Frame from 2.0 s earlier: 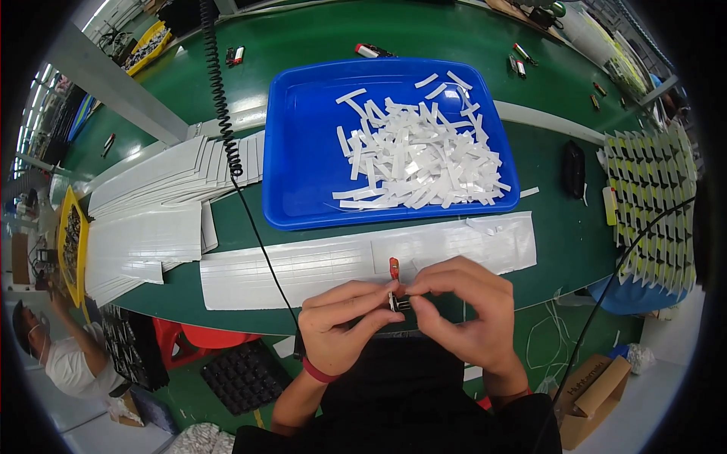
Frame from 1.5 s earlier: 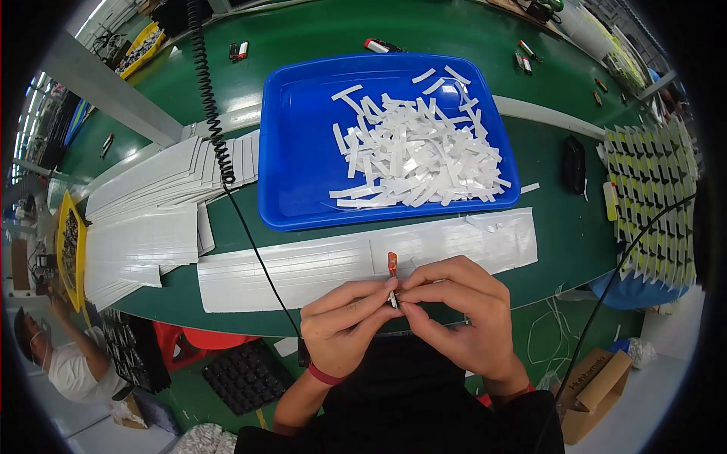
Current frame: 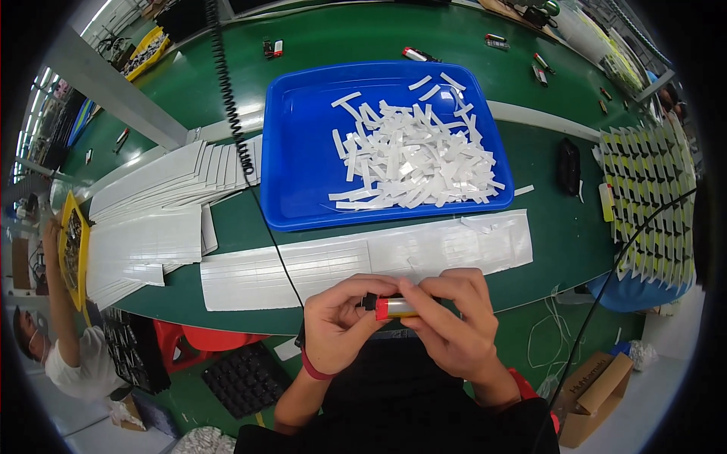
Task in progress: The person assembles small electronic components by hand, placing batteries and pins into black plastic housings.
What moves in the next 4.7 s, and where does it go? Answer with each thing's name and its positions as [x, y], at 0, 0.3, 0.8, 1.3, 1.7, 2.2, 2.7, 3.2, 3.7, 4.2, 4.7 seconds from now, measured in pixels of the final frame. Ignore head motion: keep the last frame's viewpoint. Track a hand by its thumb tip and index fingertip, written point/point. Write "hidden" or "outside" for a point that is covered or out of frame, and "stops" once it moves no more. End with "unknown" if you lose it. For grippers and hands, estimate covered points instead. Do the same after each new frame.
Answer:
red-tipped battery with black board: [393, 306] [382, 317] [377, 316] [428, 303] [517, 190] [532, 42] stops
red-tipped battery with black board: [418, 54] [418, 54] [418, 54] [418, 54] [418, 54] [464, 64] [497, 73] [414, 310] [420, 294] [437, 299] [395, 308]
left hand: [387, 314]/[390, 281] [389, 321]/[390, 296] [389, 325]/[390, 299] [381, 307]/[382, 276] [409, 315]/[402, 266] [412, 310]/[412, 273] [411, 307]/[415, 277] [394, 313]/[411, 272] [396, 314]/[409, 276] [401, 312]/[404, 264] [377, 312]/[397, 273]
right hand: [403, 318]/[402, 286] [400, 333]/[403, 299] [398, 330]/[396, 298] [397, 310]/[401, 280] [504, 204]/[497, 209] [469, 59]/[478, 57] [500, 79]/[496, 71] [432, 328]/[417, 323] [429, 326]/[423, 295] [435, 304]/[429, 292] [431, 315]/[423, 305]

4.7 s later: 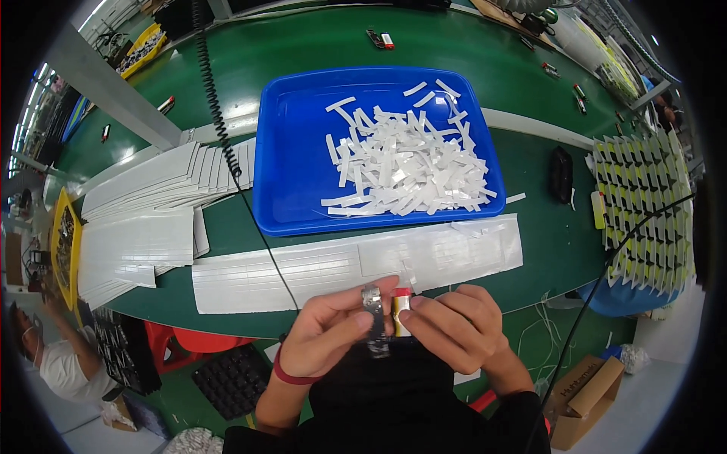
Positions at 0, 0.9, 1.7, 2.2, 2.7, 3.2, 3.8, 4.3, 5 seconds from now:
red-tipped battery with black board: [386, 317] [339, 274] [372, 285] [372, 289] [374, 292] [372, 312] [372, 291] [379, 292] [383, 295]
small white adhesive strip: hidden hidden [416, 294] [374, 306] [376, 303] [373, 318] [370, 303] [376, 307] [383, 312]
left hand: [367, 318]/[387, 279] [334, 285]/[330, 240] [363, 298]/[367, 250] [368, 310]/[368, 254] [377, 323]/[378, 263] [369, 310]/[380, 279] [378, 319]/[375, 281] [384, 320]/[379, 292] [387, 320]/[386, 294]
right hand: [421, 321]/[413, 311] [380, 298]/[383, 284] [425, 281]/[439, 250] [384, 298]/[380, 278] [384, 294]/[382, 280] [397, 295]/[393, 272] [386, 312]/[384, 295] [391, 313]/[391, 298] [400, 317]/[402, 305]

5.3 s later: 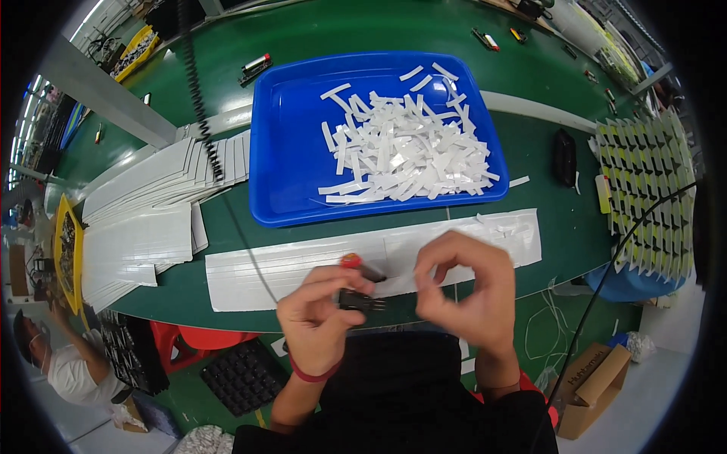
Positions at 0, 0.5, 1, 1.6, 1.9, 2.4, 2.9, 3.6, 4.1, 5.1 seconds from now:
red-tipped battery with black board: [361, 288] [368, 295] [384, 299] [385, 311] [384, 326] [374, 330] [373, 315] [415, 260] [509, 20] [509, 20]
red-tipped battery with black board: [254, 69] [254, 69] [254, 69] [254, 69] [254, 69] [254, 69] [254, 69] [254, 69] [254, 69] [407, 84]
left hand: [372, 319]/[352, 280] [341, 326]/[342, 271] [380, 320]/[374, 283] [384, 326]/[381, 293] [384, 332]/[379, 304] [382, 344]/[373, 311] [383, 336]/[375, 296] [391, 304]/[373, 247] [406, 306]/[403, 264] [398, 295]/[401, 269]
right hand: [423, 279]/[428, 271] [477, 206]/[475, 186] [398, 302]/[387, 276] [402, 316]/[385, 291] [393, 333]/[387, 306] [384, 336]/[381, 315] [388, 323]/[380, 303] [446, 268]/[444, 252] [514, 30]/[511, 36] [444, 78]/[438, 72]

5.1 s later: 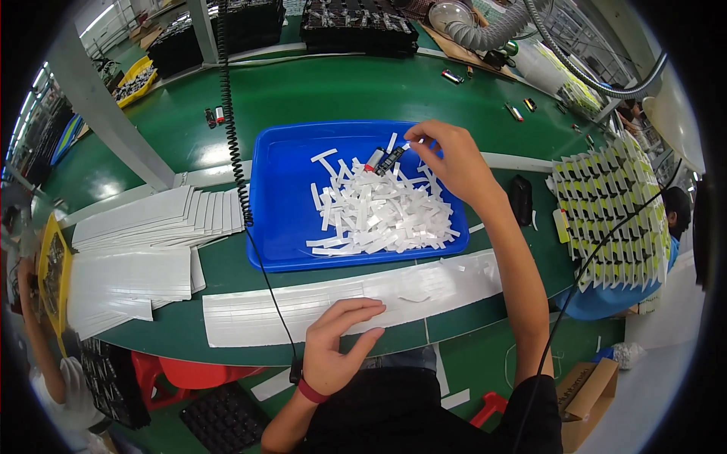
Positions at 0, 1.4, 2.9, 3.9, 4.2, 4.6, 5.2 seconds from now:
red-tipped battery with black board: [385, 160] [354, 305] [345, 303] [360, 313] [365, 314] stops
small white adhesive strip: hidden hidden hidden [413, 307] [418, 314] [373, 329] [372, 324]
left hand: [378, 331]/[380, 308] [342, 293]/[340, 262] [332, 307]/[333, 273] [344, 309]/[355, 276] [351, 311]/[362, 279] [353, 316]/[361, 283] [366, 330]/[364, 281]
right hand: [414, 145]/[409, 139] [375, 293]/[362, 303] [384, 329]/[381, 311] [410, 310]/[415, 301] [421, 300]/[432, 273] [377, 323]/[377, 305] [374, 317]/[375, 302]

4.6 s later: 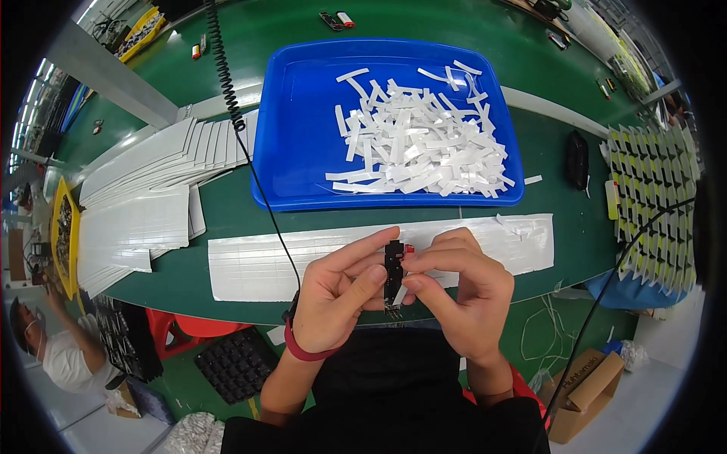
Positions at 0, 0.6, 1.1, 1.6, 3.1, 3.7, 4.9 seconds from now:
red-tipped battery with black board: [395, 275] [396, 274] [399, 276] [393, 286] [397, 264] [381, 261] [405, 286]
small white adhesive strip: [401, 293] [400, 286] [399, 281] [385, 295] [398, 279] [407, 275] hidden
left hand: [377, 273]/[391, 230] [392, 292]/[395, 229] [396, 299]/[401, 237] [385, 284]/[399, 261] [391, 291]/[400, 259] [377, 279]/[376, 236] [377, 291]/[383, 241]
right hand: [407, 285]/[409, 262] [403, 277]/[407, 258] [403, 272]/[403, 252] [420, 288]/[422, 269] [409, 289]/[415, 274] [425, 278]/[436, 267] [406, 291]/[406, 260]

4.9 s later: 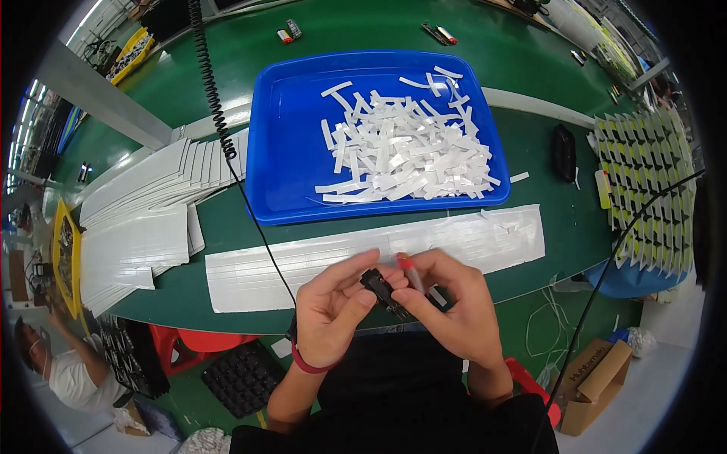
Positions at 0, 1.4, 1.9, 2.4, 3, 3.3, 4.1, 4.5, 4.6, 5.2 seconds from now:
red-tipped battery with black board: [395, 288] [380, 313] [380, 312] [383, 284] [522, 106] [577, 74] stops
red-tipped battery with black board: [438, 34] [438, 34] [438, 34] [438, 34] [438, 34] [438, 34] [504, 37] [518, 52] [533, 54] [421, 266]
small white adhesive strip: hidden hidden hidden hidden [435, 295] [433, 294] [221, 224] [230, 220] stops
left hand: [370, 295]/[373, 247] [387, 324]/[381, 298] [382, 325]/[375, 298] [376, 296]/[373, 258] [421, 305]/[434, 268] [420, 311]/[445, 295] [229, 237]/[224, 210] [265, 256]/[263, 230] [269, 260]/[269, 234] [402, 277]/[431, 269]
right hand: [398, 294]/[397, 265] [393, 327]/[394, 297] [390, 322]/[389, 294] [386, 302]/[386, 272] [532, 114]/[527, 124] [521, 85]/[527, 80] [524, 59]/[526, 59] [506, 76]/[512, 73] [513, 73]/[519, 72] [465, 266]/[454, 251]

